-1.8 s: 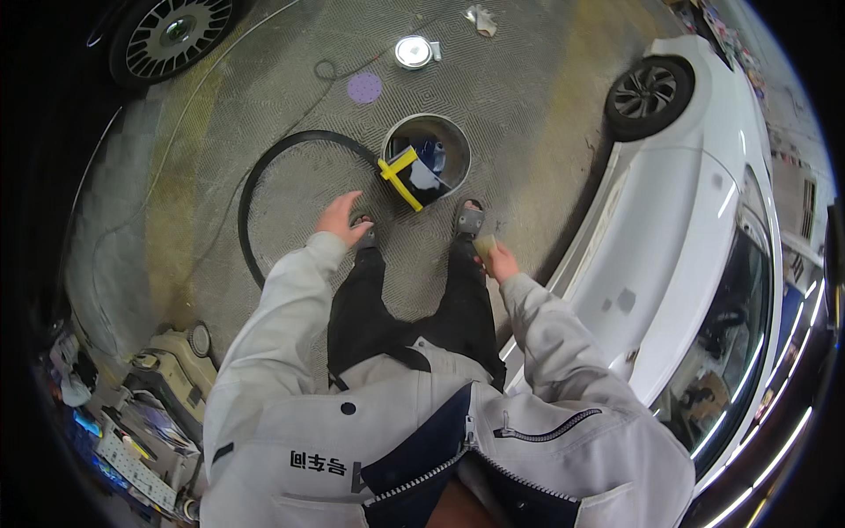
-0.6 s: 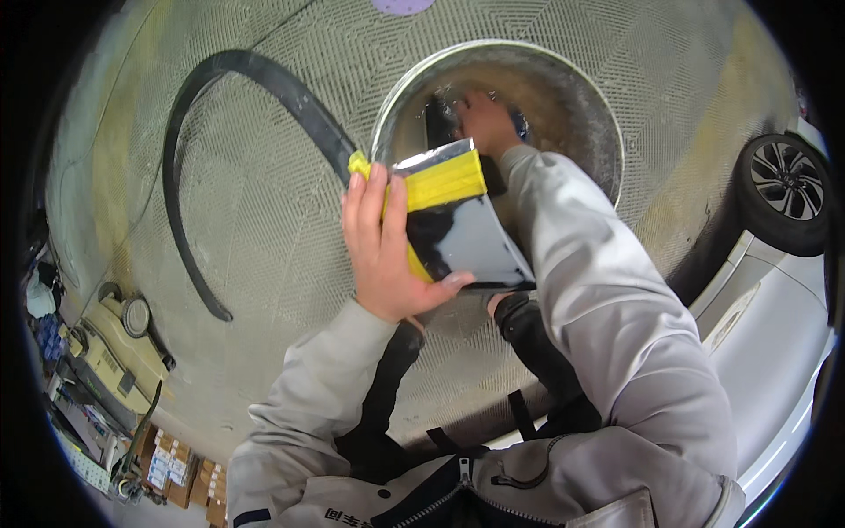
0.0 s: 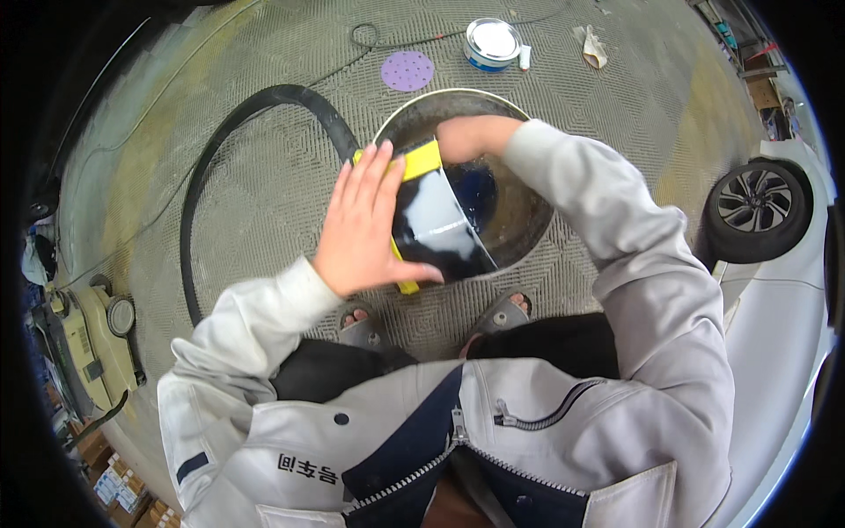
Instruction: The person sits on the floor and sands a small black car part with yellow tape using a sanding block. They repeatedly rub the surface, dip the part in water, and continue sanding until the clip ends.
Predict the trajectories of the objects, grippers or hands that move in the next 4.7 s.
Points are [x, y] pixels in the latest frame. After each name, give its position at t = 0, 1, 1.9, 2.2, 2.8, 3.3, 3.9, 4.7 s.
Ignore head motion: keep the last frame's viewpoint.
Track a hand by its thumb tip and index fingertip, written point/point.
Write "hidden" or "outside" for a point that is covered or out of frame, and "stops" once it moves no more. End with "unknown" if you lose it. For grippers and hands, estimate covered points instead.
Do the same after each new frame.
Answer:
beige sanding pad: hidden [445, 187] [481, 263] [504, 289] [449, 178] [478, 266] [534, 260] [448, 174]
left hand: [432, 273]/[400, 157] [445, 254]/[409, 146] [447, 258]/[414, 148] [448, 259]/[414, 147] [442, 251]/[415, 145] [440, 261]/[421, 156] [436, 250]/[421, 148] [439, 250]/[416, 150]
right hand: [432, 157]/[442, 156] [451, 214]/[449, 185] [500, 289]/[484, 250] [521, 304]/[506, 264] [452, 200]/[450, 187] [501, 286]/[479, 250] [540, 281]/[524, 252] [450, 189]/[454, 190]

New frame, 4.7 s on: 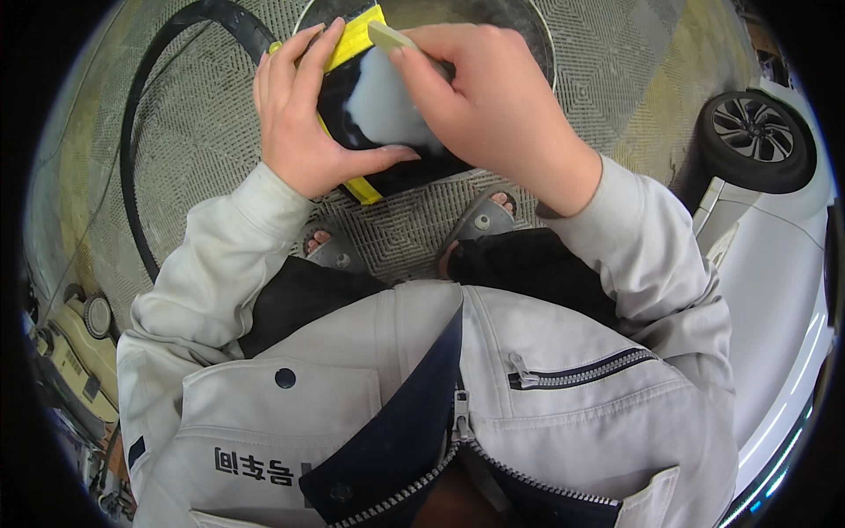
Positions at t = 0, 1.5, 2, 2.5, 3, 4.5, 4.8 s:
black car trim part with yellow tape: [375, 103] [392, 107] [391, 104] [380, 115] stops
beige sanding pad: [396, 44] [519, 163] [518, 148] [506, 137] [514, 148] [524, 150] [527, 142]
left hand: [396, 145]/[350, 21] [388, 131]/[387, 34] [390, 133]/[372, 38] [372, 24]/[393, 8] [375, 32]/[395, 31] [380, 24]/[385, 26] [385, 26]/[385, 24]
right hand: [400, 60]/[407, 64] [527, 175]/[503, 135] [525, 157]/[503, 119] [517, 147]/[488, 108] [522, 156]/[496, 120] [536, 159]/[501, 118] [544, 159]/[505, 111]

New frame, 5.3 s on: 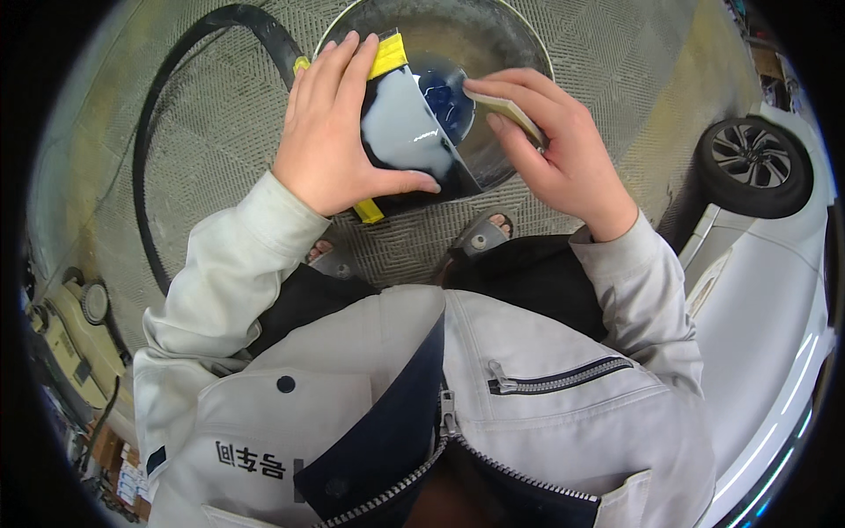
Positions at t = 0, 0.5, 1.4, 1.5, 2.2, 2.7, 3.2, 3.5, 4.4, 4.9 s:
beige sanding pad: [507, 114] [446, 93] [460, 109] [456, 103] [463, 153] [504, 220] [441, 96] [454, 133] [444, 129] [486, 211]
left hand: [414, 171]/[377, 35] [428, 178]/[374, 48] [426, 172]/[374, 51] [418, 172]/[372, 52] [424, 163]/[382, 40] [417, 178]/[377, 49] [411, 171]/[380, 49] [414, 173]/[378, 51] [410, 181]/[361, 56] [413, 182]/[363, 55]
right hand: [497, 124]/[475, 89] [448, 105]/[412, 77] [447, 119]/[413, 98] [445, 112]/[418, 91] [469, 159]/[435, 135] [522, 218]/[485, 196] [424, 105]/[407, 83] [439, 125]/[414, 105] [443, 131]/[415, 103] [503, 222]/[468, 187]

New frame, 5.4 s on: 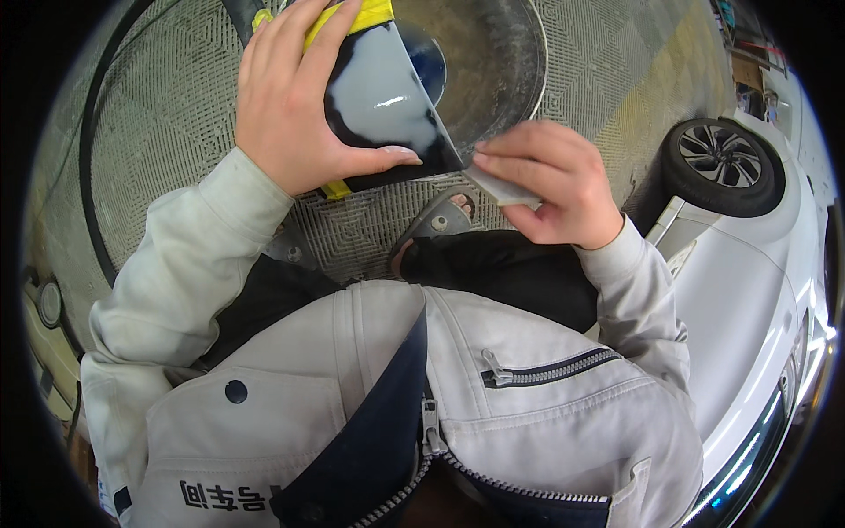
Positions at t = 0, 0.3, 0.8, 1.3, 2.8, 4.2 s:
black car trim part with yellow tape: [374, 95] [376, 95] [367, 95] [371, 101] [353, 82] [379, 109]
beige sanding pad: [500, 189] [519, 155] [430, 35] [451, 154] [502, 190] [501, 135]
left hand: [394, 155]/outside [385, 152]/[344, 2] [377, 150]/[341, 3] [379, 156]/[344, 10] [393, 199]/[445, 172] [383, 151]/[387, 70]
right hand: [502, 196]/[477, 165] [521, 158]/[481, 134] [422, 43]/[410, 25] [463, 166]/[433, 129] [522, 202]/[502, 162] [508, 146]/[500, 96]

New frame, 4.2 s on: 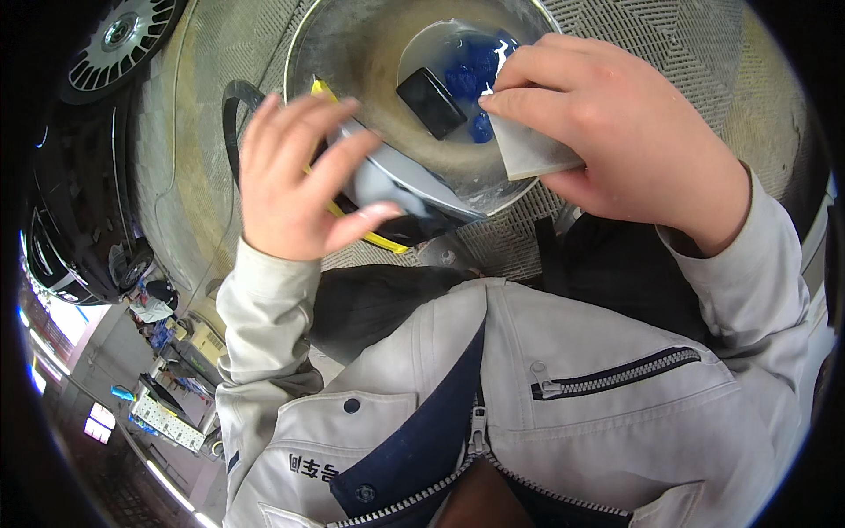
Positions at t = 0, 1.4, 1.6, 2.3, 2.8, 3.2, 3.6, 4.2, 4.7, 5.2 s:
black car trim part with yellow tape: [387, 178] [394, 158] [398, 152] [437, 130] [399, 156] [400, 153] [402, 156] [413, 141] [413, 141] [404, 157]
beige sanding pad: [531, 148] [451, 139] [427, 129] [468, 177] [527, 209] [399, 105] [394, 122] [397, 96] [460, 175] [440, 159]
left hand: [410, 209]/[376, 141] [442, 195]/[329, 103] [447, 186]/[332, 100] [465, 177]/[390, 97] [460, 199]/[336, 95] [455, 195]/[334, 94] [454, 194]/[335, 94] [460, 179]/[349, 94] [463, 179]/[352, 97] [456, 204]/[341, 100]
right hand: [557, 151]/[499, 107] [448, 157]/[418, 132] [413, 144]/[390, 121] [505, 186]/[437, 153] [564, 217]/[506, 182] [412, 134]/[390, 107] [404, 144]/[379, 121] [406, 128]/[415, 119] [463, 180]/[423, 153] [452, 168]/[408, 146]

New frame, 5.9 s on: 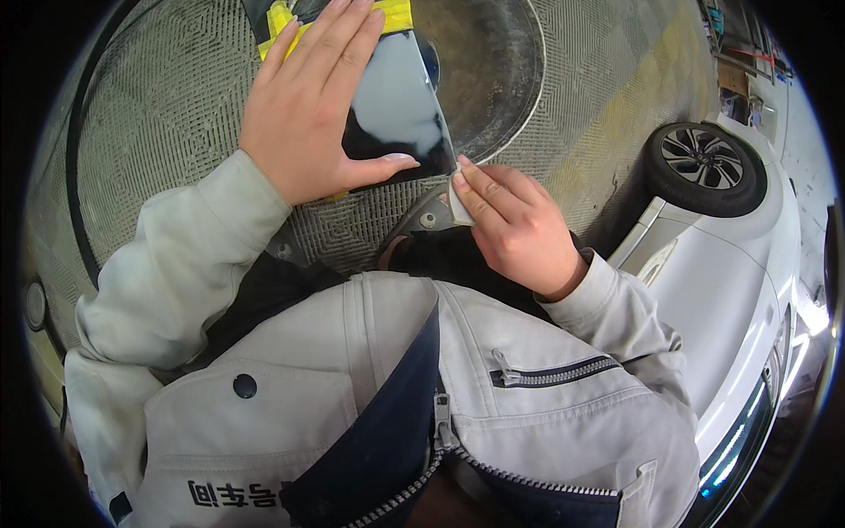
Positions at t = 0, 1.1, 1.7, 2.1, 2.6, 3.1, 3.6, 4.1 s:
beige sanding pad: [458, 201] [447, 79] [433, 40] [436, 112] [455, 205] [524, 150] [449, 62] [448, 57]
right hand: [479, 215]/[460, 177] [439, 94]/[428, 57] [416, 55]/[414, 41] [451, 128]/[422, 86] [477, 215]/[461, 174] [531, 163]/[505, 131] [431, 82]/[427, 55] [427, 57]/[421, 34]

